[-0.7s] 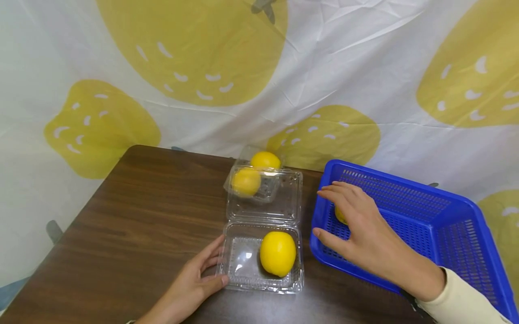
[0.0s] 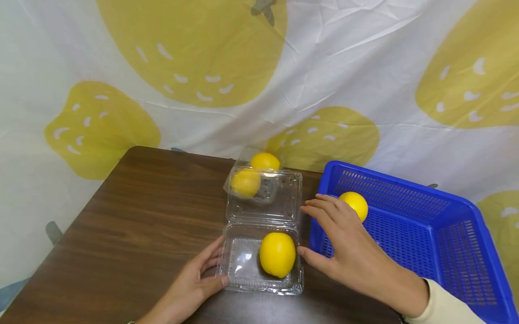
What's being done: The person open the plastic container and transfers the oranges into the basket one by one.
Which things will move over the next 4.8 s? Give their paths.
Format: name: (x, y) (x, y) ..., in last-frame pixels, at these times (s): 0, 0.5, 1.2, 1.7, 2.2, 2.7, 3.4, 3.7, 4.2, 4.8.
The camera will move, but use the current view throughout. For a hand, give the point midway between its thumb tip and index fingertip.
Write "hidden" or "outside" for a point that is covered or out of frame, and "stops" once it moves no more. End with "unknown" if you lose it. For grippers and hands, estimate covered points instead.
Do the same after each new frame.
yellow orange: (277, 255) (277, 255) (277, 255) (277, 255) (275, 254) (272, 253) (269, 252) (270, 252) (275, 244) (291, 229)
right hand: (301, 224) (290, 231) (276, 243) (274, 244) (272, 248) (270, 251) (268, 248) (270, 248) (274, 241) (291, 228)

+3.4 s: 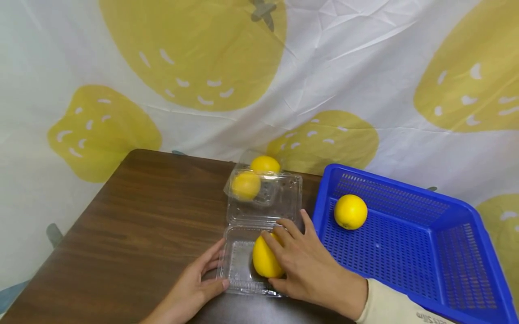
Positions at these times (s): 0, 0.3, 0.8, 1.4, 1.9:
yellow orange: (268, 255) (270, 254) (275, 247) (291, 231) (311, 217)
right hand: (268, 250) (270, 250) (274, 243) (291, 230) (310, 214)

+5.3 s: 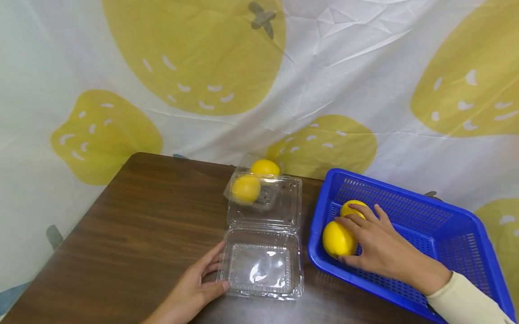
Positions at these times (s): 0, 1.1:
right hand: (334, 235) (329, 219)

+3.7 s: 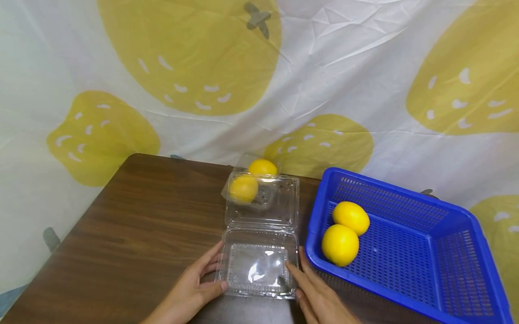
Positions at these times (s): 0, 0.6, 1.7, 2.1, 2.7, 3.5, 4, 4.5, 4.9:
open clear plastic clamshell container: (260, 238) (255, 236) (209, 223) (200, 218) (187, 208) (187, 205) (180, 192) stops
left hand: (230, 257) (225, 257) (188, 247) (176, 240) (164, 234) (163, 224) (152, 224) (173, 235) (197, 238)
right hand: (290, 267) (290, 263) (252, 242) (240, 233) (228, 226) unknown

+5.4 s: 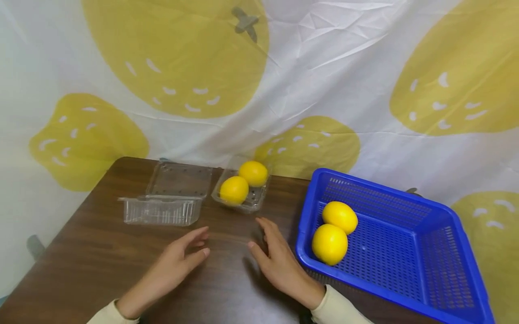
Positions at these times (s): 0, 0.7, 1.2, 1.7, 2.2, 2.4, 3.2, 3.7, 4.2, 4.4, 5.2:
closed clear plastic container with two oranges: (242, 184) (242, 184) (242, 184) (243, 184) (243, 192) (244, 198) (247, 217) (250, 237) (245, 248) stops
left hand: (215, 233) (231, 212) (229, 201) (227, 195) (224, 208) (225, 213) (225, 231) (222, 231) (217, 232) stops
right hand: (256, 225) (260, 213) (260, 206) (260, 204) (263, 213) (264, 219) (267, 246) (249, 278) (229, 296) (224, 297) (253, 290)

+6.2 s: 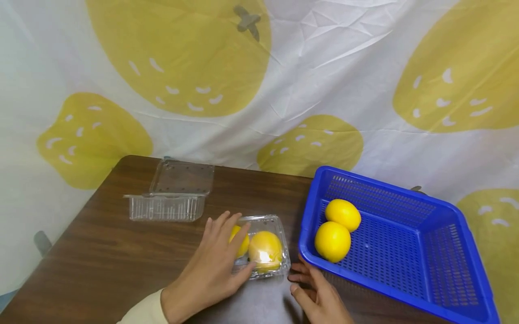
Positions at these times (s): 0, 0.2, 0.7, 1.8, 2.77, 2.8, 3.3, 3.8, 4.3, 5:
left hand: (256, 239) (264, 242) (271, 244) (285, 249) (287, 261) (287, 261) (284, 263) (284, 263) (286, 260) (278, 260)
right hand: (294, 264) (293, 263) (291, 258) (288, 260) (288, 263) stops

